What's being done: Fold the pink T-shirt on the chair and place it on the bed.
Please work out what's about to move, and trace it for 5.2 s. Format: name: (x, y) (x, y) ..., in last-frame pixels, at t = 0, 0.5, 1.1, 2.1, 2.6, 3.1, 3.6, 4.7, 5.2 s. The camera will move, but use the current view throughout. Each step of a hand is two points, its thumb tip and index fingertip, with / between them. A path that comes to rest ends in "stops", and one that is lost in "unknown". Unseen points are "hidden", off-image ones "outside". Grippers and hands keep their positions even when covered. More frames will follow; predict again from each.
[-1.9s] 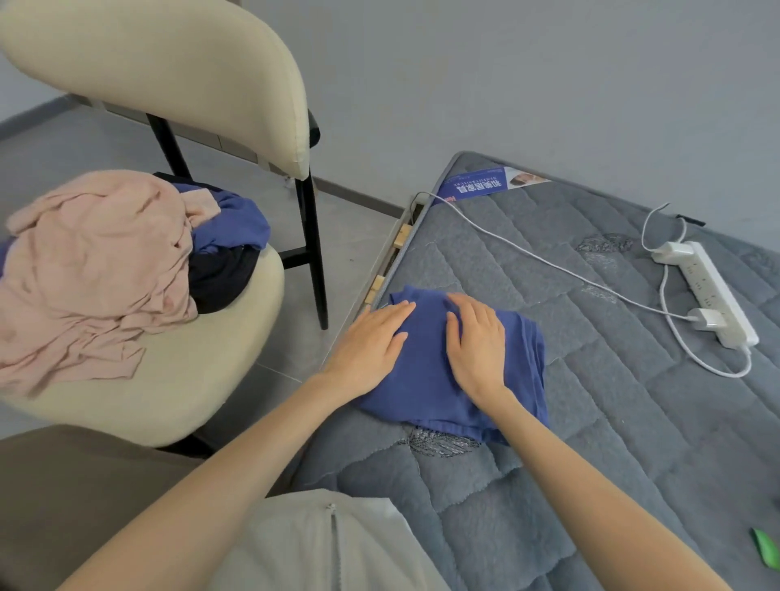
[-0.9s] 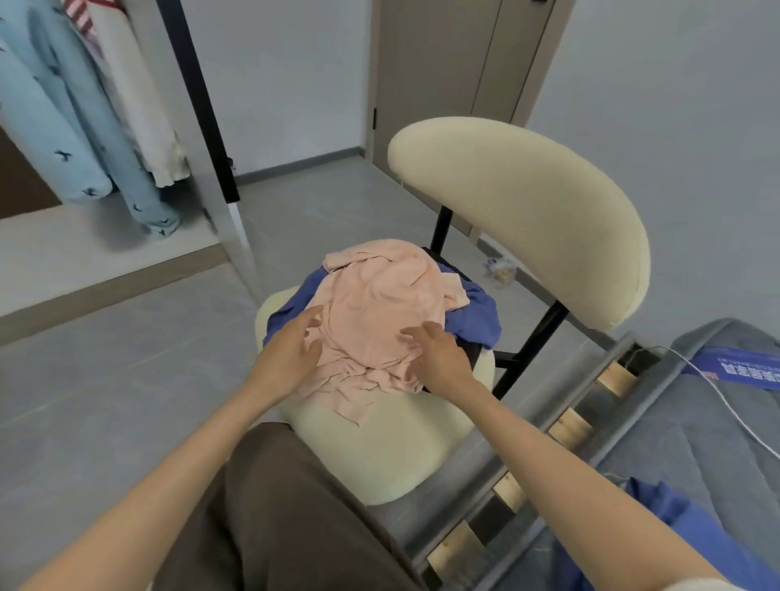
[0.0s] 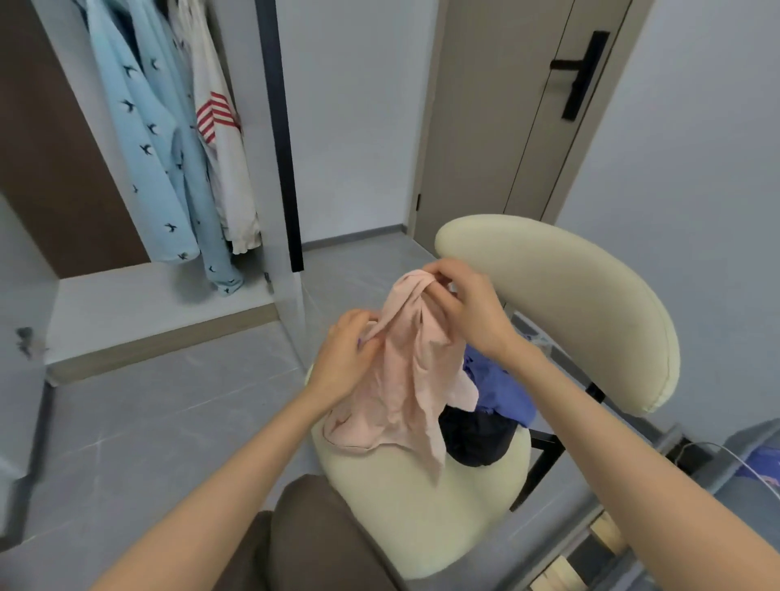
pink T-shirt with dog print: (402, 372) (340, 353) (307, 369) (232, 373) (202, 377) (274, 368) (246, 372) (293, 364) (244, 369)
left hand: (378, 334)/(388, 325) (298, 259)/(303, 257) (196, 227)/(227, 239) (34, 160)/(73, 166) outside (197, 292)/(204, 280) (156, 230)/(186, 238) (194, 242)/(205, 256) (64, 180)/(77, 194)
right hand: (426, 281)/(416, 284) (374, 191)/(407, 229) (301, 227)/(324, 244) (188, 206)/(209, 215) (296, 266)/(301, 277) (200, 267)/(198, 259) (227, 364)/(232, 340) (212, 245)/(222, 242) (263, 316)/(283, 332)

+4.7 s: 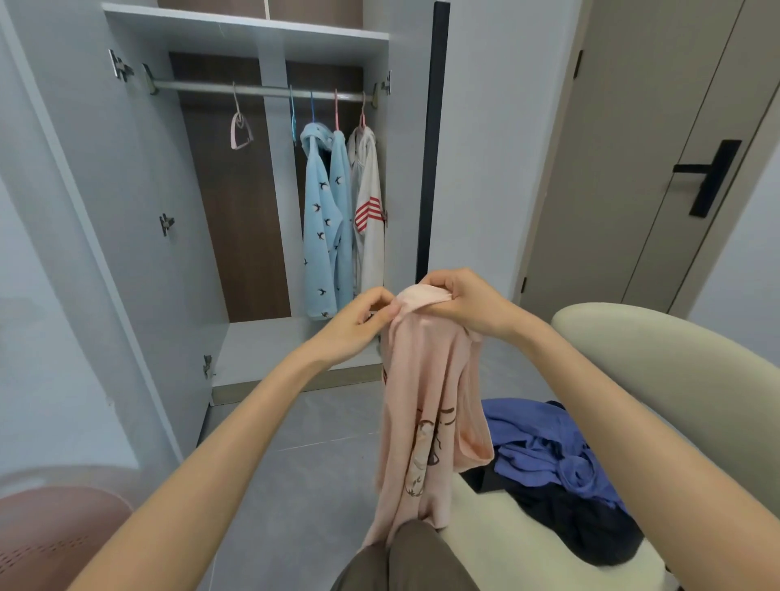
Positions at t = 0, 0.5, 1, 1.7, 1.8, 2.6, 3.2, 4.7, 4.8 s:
pink T-shirt with dog print: (427, 408) (385, 408) (427, 415) (391, 407) (391, 411) (388, 393) (425, 334) (542, 471) (537, 471)
left hand: (399, 304)/(403, 313) (342, 264)/(346, 271) (397, 348)/(398, 294) (365, 263)/(383, 269) (362, 260)/(379, 267) (279, 245)/(290, 264) (298, 167)/(303, 172) (487, 314)/(486, 312) (484, 332)/(486, 326)
right hand: (410, 307)/(414, 306) (421, 362)/(432, 377) (420, 291)/(415, 305) (427, 383)/(443, 369) (438, 390)/(444, 380) (469, 254)/(486, 287) (522, 173)/(530, 184) (662, 342)/(657, 357) (651, 353)/(646, 367)

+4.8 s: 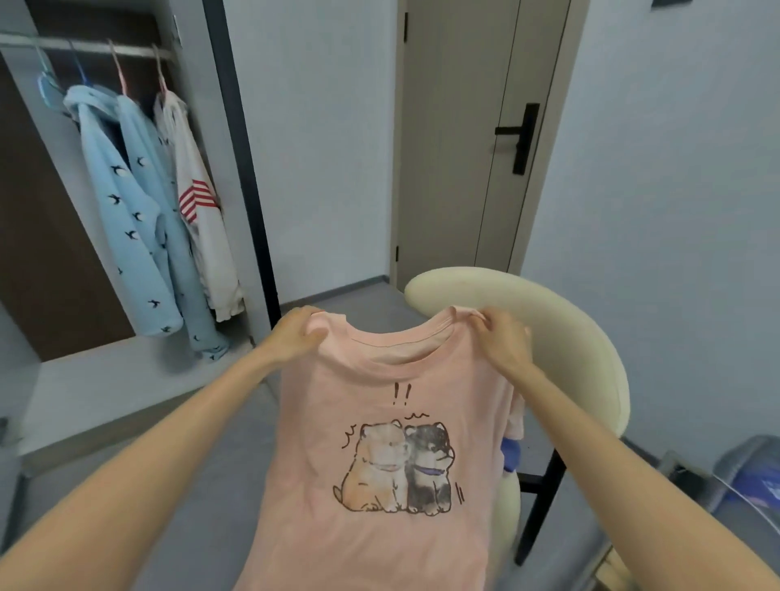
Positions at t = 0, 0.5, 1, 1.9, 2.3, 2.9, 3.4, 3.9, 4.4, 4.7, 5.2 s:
pink T-shirt with dog print: (390, 463) (386, 455) (386, 479) (374, 520) (367, 531) (366, 541) (377, 527) (377, 527) (382, 530) (377, 524) (376, 525)
left hand: (320, 326)/(324, 317) (328, 327)/(331, 333) (338, 363)/(334, 353) outside/(261, 573) outside (229, 531)/(236, 544) (230, 535)/(244, 549) (260, 535)/(271, 510) (264, 504)/(267, 486) (210, 469)/(203, 462) (243, 524)/(236, 468)
right hand: (477, 315)/(475, 329) (454, 326)/(456, 333) (442, 361)/(442, 354) (351, 549)/(339, 548) (318, 578)/(304, 570) outside/(264, 566) (328, 558)/(311, 551) (315, 568)/(309, 547) (321, 572)/(327, 557) (420, 557)/(404, 535) (409, 557)/(389, 530)

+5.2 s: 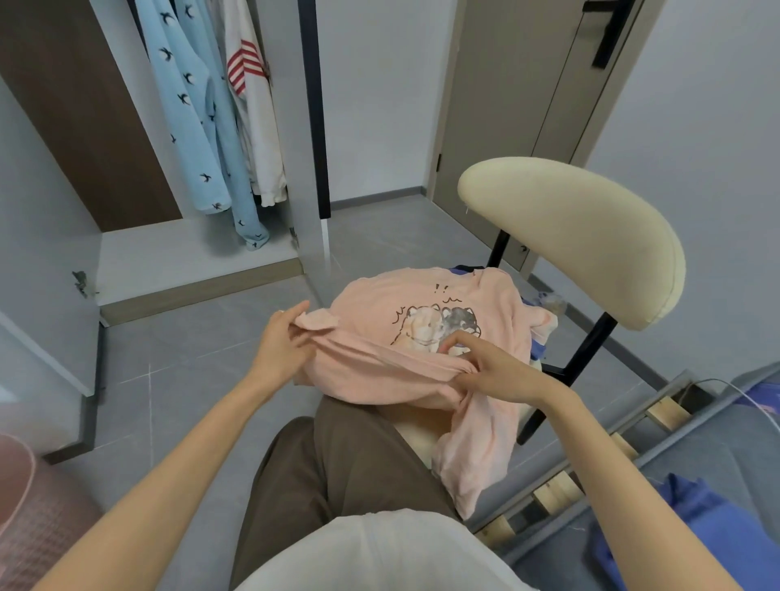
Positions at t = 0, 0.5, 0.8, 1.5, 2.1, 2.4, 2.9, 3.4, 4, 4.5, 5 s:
pink T-shirt with dog print: (427, 359) (419, 346) (422, 347) (423, 349) (419, 328) (421, 306) (426, 315) (428, 322) (428, 322) (428, 322) (438, 320)
left hand: (315, 344)/(307, 304) (296, 312)/(294, 329) (318, 307)/(317, 327) (282, 299)/(292, 296) (292, 275)/(306, 274) (311, 244)/(321, 243) (360, 272)/(341, 248) (402, 335)/(403, 307) (406, 335)/(407, 307) (467, 381)/(467, 360) (428, 393)/(451, 379)
right hand: (454, 382)/(440, 360) (460, 333)/(454, 317) (422, 391)/(434, 369) (538, 367)/(535, 358) (541, 298)/(524, 294) (519, 256)/(503, 251) (489, 271)/(480, 249) (436, 294)/(425, 283) (461, 285)/(458, 277) (515, 359)/(522, 358) (563, 359)/(557, 355)

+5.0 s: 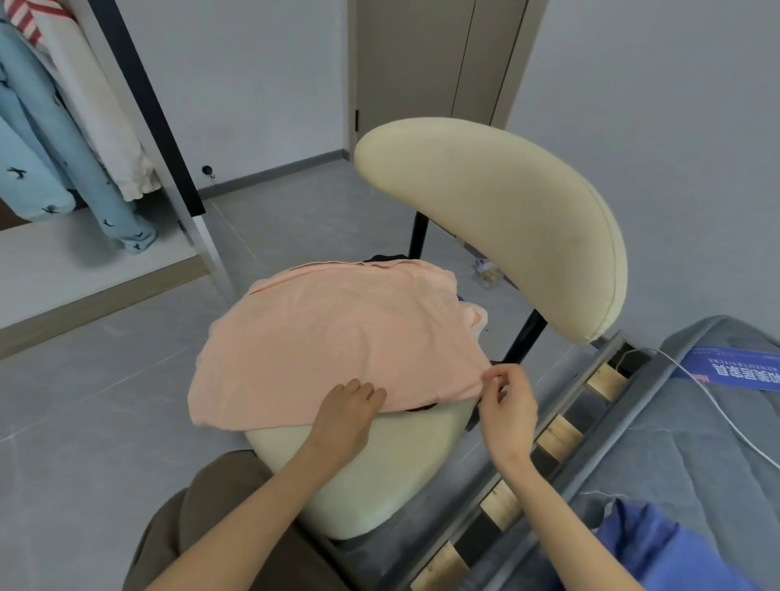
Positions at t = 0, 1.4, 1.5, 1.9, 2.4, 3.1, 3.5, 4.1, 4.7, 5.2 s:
pink T-shirt with dog print: (344, 345) (354, 361) (352, 361) (347, 361) (348, 364) (338, 362) stops
left hand: (337, 446)/(363, 423) (429, 378)/(443, 351) (430, 379)/(446, 352) (425, 384)/(442, 353) (428, 385)/(443, 355) (376, 368)/(390, 334) (412, 359)/(399, 356) (413, 393)/(402, 396) (441, 339)/(429, 357) (426, 333)/(423, 339)
right hand: (493, 379)/(486, 376) (535, 354)/(522, 356) (542, 363)/(536, 362) (518, 373)/(514, 379) (546, 368)/(530, 382) (451, 320)/(435, 328) (488, 355)/(473, 339) (500, 320)/(490, 325) (448, 385)/(474, 374) (471, 421)/(466, 423)

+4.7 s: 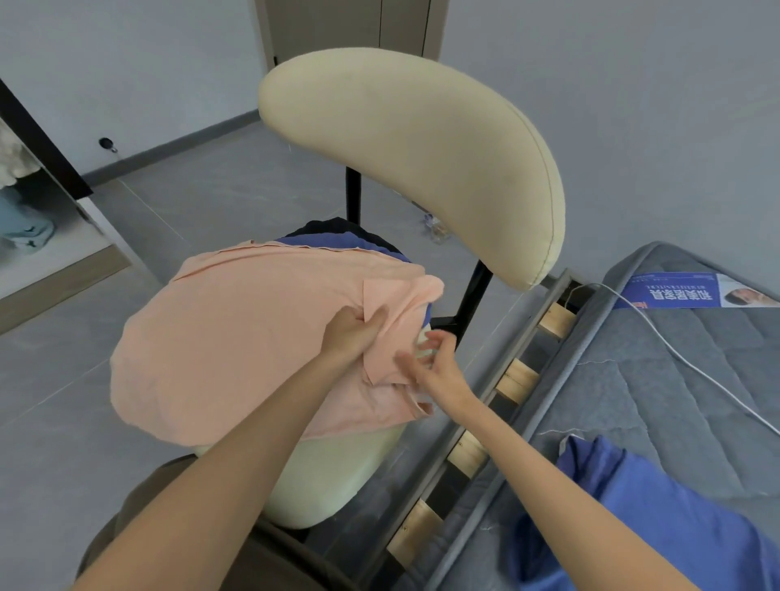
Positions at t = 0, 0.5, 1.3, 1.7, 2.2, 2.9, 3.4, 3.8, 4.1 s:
pink T-shirt with dog print: (274, 341) (279, 342) (270, 350) (281, 341) (298, 334) (283, 337) (298, 337) (294, 335) (285, 334)
left hand: (384, 305)/(375, 326) (369, 300)/(368, 308) (264, 314)/(266, 312) (83, 355)/(91, 352) (105, 354)/(141, 362) (118, 310)/(131, 318) (99, 326)/(105, 316) (128, 317)/(151, 326) (138, 297)/(157, 307)
right hand: (397, 352)/(424, 336) (427, 384)/(422, 387) (375, 362)/(356, 340) (212, 340)/(191, 309) (186, 364)/(164, 339) (190, 363)/(165, 337) (189, 363)/(167, 338) (186, 356)/(169, 336) (214, 305)/(193, 303)

